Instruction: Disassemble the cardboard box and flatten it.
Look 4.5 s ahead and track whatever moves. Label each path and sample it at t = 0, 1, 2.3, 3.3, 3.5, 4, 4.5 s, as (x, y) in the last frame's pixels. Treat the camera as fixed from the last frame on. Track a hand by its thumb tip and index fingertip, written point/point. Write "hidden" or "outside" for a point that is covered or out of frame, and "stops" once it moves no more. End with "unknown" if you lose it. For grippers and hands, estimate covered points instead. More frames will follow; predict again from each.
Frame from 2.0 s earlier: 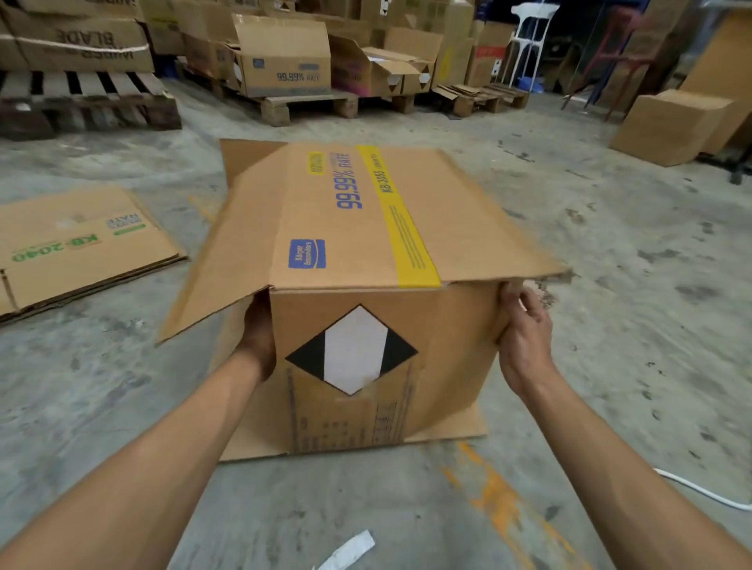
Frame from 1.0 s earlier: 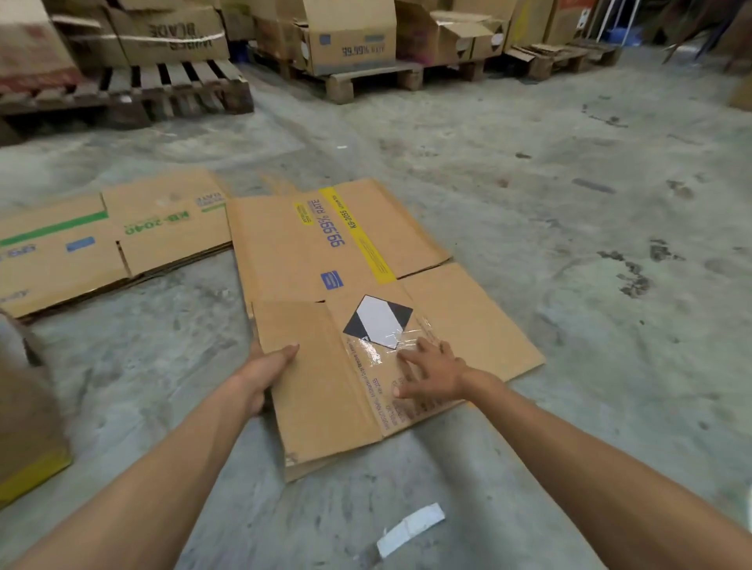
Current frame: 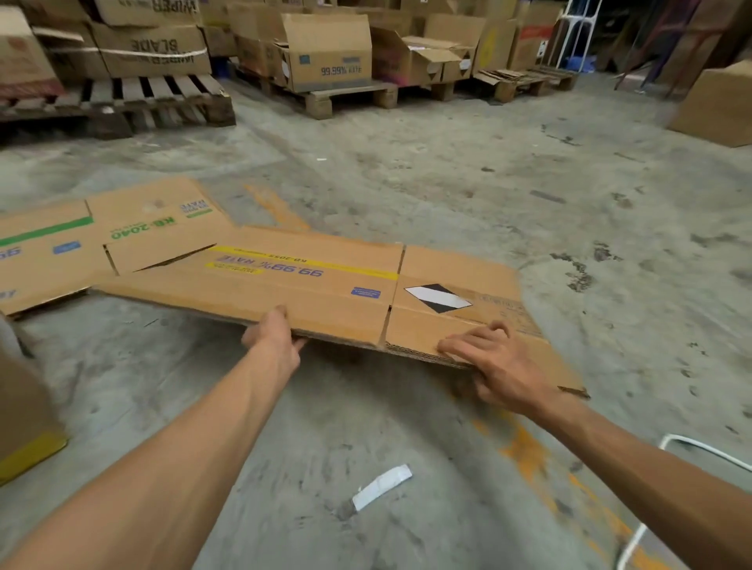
open cardboard box with yellow stripe and diamond label: (347, 294) (337, 353) (333, 340) (322, 263) (308, 204) (16, 116) outside
left hand: (289, 306)/(280, 313) (315, 361)/(300, 335) (337, 449)/(328, 379) (242, 321)/(267, 293) (204, 216)/(239, 204) outside outside
right hand: (487, 377)/(443, 346) (376, 342)/(387, 316) (447, 398)/(418, 366) (411, 283)/(386, 257) (399, 229)/(382, 205) (134, 132)/(123, 123) (56, 183)/(18, 174)

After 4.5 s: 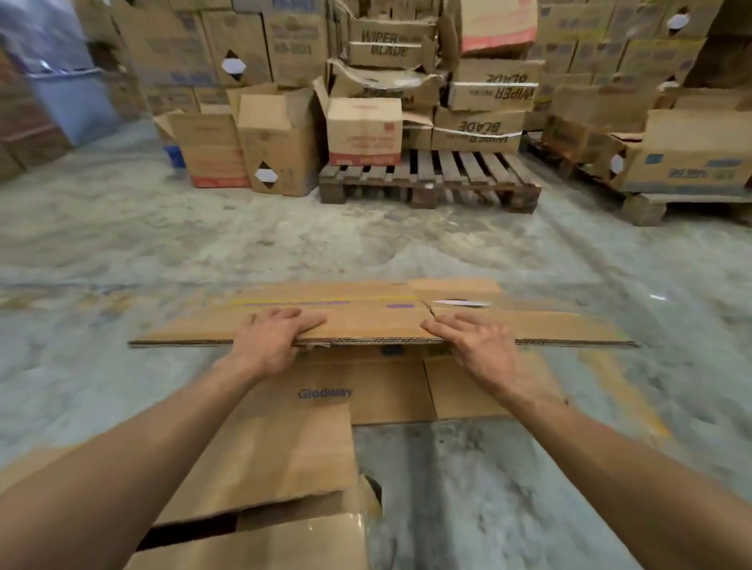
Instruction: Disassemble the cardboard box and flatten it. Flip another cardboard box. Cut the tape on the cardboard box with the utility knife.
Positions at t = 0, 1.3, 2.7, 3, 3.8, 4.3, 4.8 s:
open cardboard box with yellow stripe and diamond label: (382, 323) (370, 367) stops
taped cardboard box with yellow stripe: (259, 488) outside outside outside outside outside outside
left hand: (301, 342)/(324, 311) (166, 537)/(179, 484) outside outside outside outside outside/(270, 552)
right hand: (454, 345)/(429, 329) (353, 532)/(360, 498) outside outside outside outside outside

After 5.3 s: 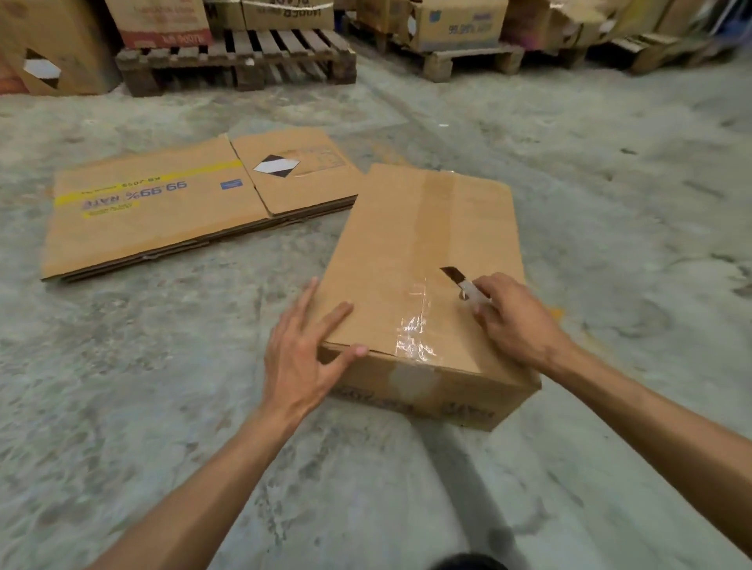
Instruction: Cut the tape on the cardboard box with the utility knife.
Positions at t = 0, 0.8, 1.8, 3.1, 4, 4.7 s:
taped cardboard box with yellow stripe: (425, 288) (459, 284) (476, 287) stops
utility knife with white handle: (469, 289) (475, 371) (494, 370) (513, 371) (542, 378) (534, 373)
left hand: (365, 342)/(350, 304) (425, 343)/(398, 300) (444, 347)/(406, 322) (438, 341)/(402, 328) stops
right hand: (480, 302)/(465, 289) (480, 377)/(463, 368) (499, 372)/(497, 376) (516, 372)/(513, 382) (553, 380)/(526, 401) (536, 377)/(509, 382)

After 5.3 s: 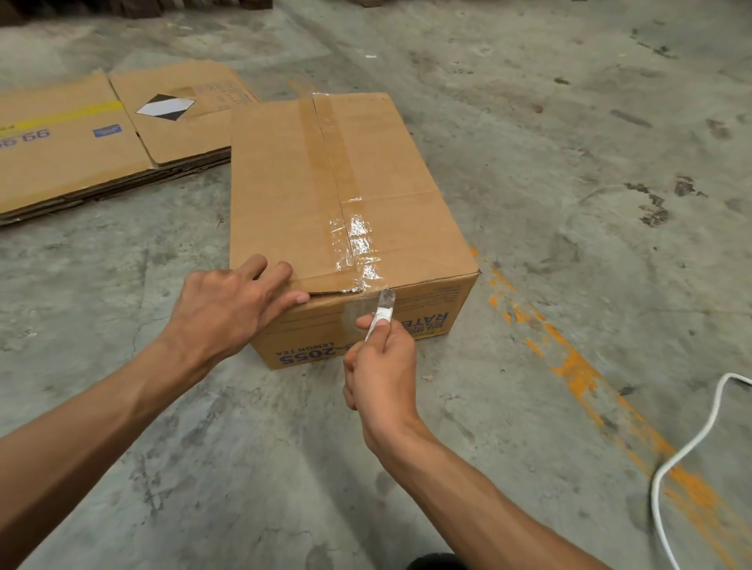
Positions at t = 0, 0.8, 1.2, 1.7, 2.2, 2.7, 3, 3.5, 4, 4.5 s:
taped cardboard box with yellow stripe: (344, 228) (333, 224) (331, 222) (331, 223) (333, 223) (335, 222) (337, 225) (333, 223) (305, 229) (353, 267)
utility knife with white handle: (382, 315) (384, 297) (377, 295) (373, 292) (367, 295) (375, 305) (373, 307) (375, 311) (347, 228) (330, 220)
left hand: (305, 293)/(273, 281) (303, 290)/(270, 285) (301, 291)/(271, 282) (287, 276)/(272, 277) (287, 275)/(273, 277) (284, 277)/(268, 278) (283, 280)/(272, 278) (310, 309)/(283, 268) (227, 306)/(202, 236) (228, 275)/(173, 289)
right hand: (381, 318)/(354, 322) (385, 307)/(363, 315) (386, 303)/(369, 313) (376, 298)/(360, 307) (372, 303)/(355, 305) (379, 312)/(368, 316) (378, 314)/(362, 318) (382, 314)/(369, 326) (346, 240)/(344, 269) (330, 235)/(315, 262)

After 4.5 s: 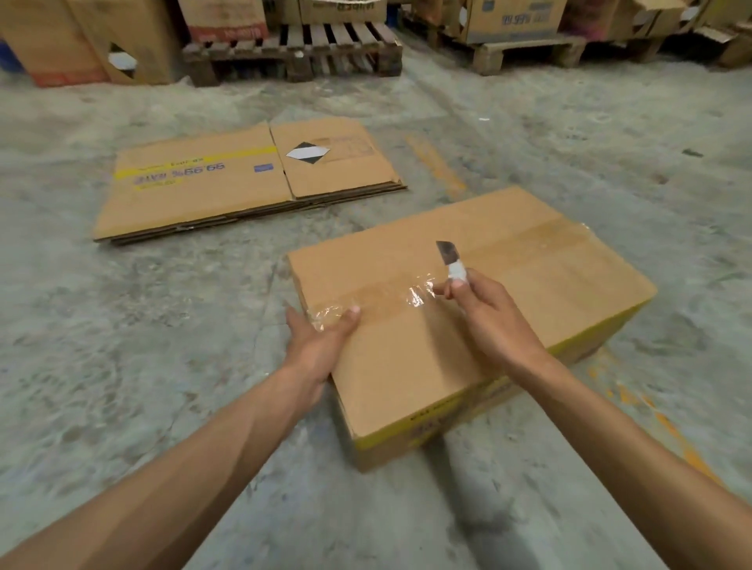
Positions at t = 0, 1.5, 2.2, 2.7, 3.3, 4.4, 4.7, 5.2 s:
taped cardboard box with yellow stripe: (458, 311) (344, 294) (346, 292) (346, 297) (346, 293) (345, 283) (347, 285) (359, 317)
utility knife with white handle: (455, 268) (435, 311) (459, 372) (452, 367) (462, 357) (471, 325) (481, 335) (401, 272)
left hand: (354, 299)/(301, 302) (326, 259)/(326, 262) (423, 368)/(377, 306) (412, 358)/(382, 325) (406, 357)/(381, 338) (425, 344)/(393, 313) (426, 337)/(400, 314) (392, 319)/(391, 315)
right hand: (452, 280)/(434, 301) (428, 297)/(422, 300) (465, 379)/(465, 383) (456, 369)/(459, 377) (465, 358)/(471, 369) (483, 318)/(476, 348) (498, 334)/(491, 358) (411, 264)/(425, 293)

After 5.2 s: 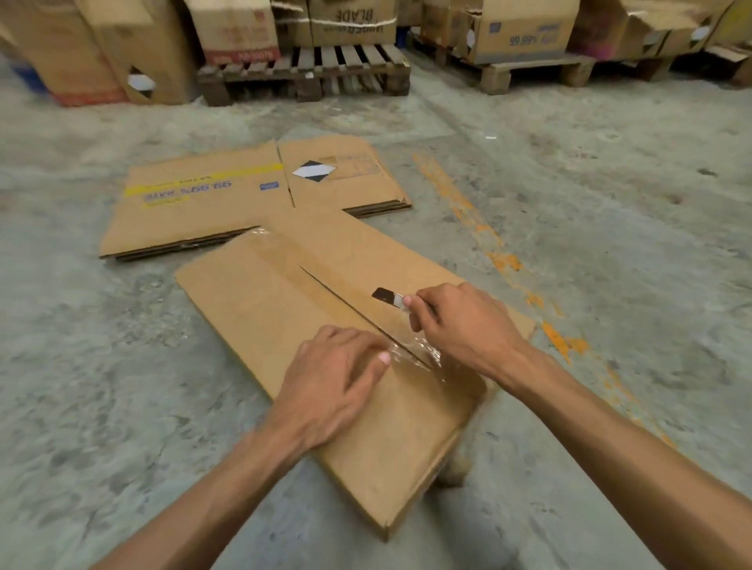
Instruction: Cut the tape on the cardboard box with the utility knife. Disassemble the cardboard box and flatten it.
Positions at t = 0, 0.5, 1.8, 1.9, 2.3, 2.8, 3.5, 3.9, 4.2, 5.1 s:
taped cardboard box with yellow stripe: (353, 347) (358, 355) (343, 339) (348, 340) (357, 345) (350, 344) (352, 354) (342, 351) (346, 352) (402, 258)
utility knife with white handle: (397, 301) (278, 241) (265, 246) (271, 251) (302, 277) (459, 271) (534, 420) (552, 433) stops
left hand: (386, 350)/(387, 344) (263, 262)/(253, 251) (263, 263)/(248, 245) (262, 264)/(247, 244) (262, 262)/(249, 245) (297, 271)/(298, 276) (390, 330)/(374, 345) (370, 316)/(352, 340) (332, 296)/(326, 329) (455, 270)/(436, 234)
right hand: (408, 292)/(423, 321) (296, 244)/(302, 251) (272, 256)/(289, 247) (280, 260)/(295, 250) (318, 278)/(327, 277) (465, 277)/(459, 288) (534, 405)/(538, 365) (487, 412)/(459, 339) (486, 393)/(460, 331) (572, 180)/(558, 235)

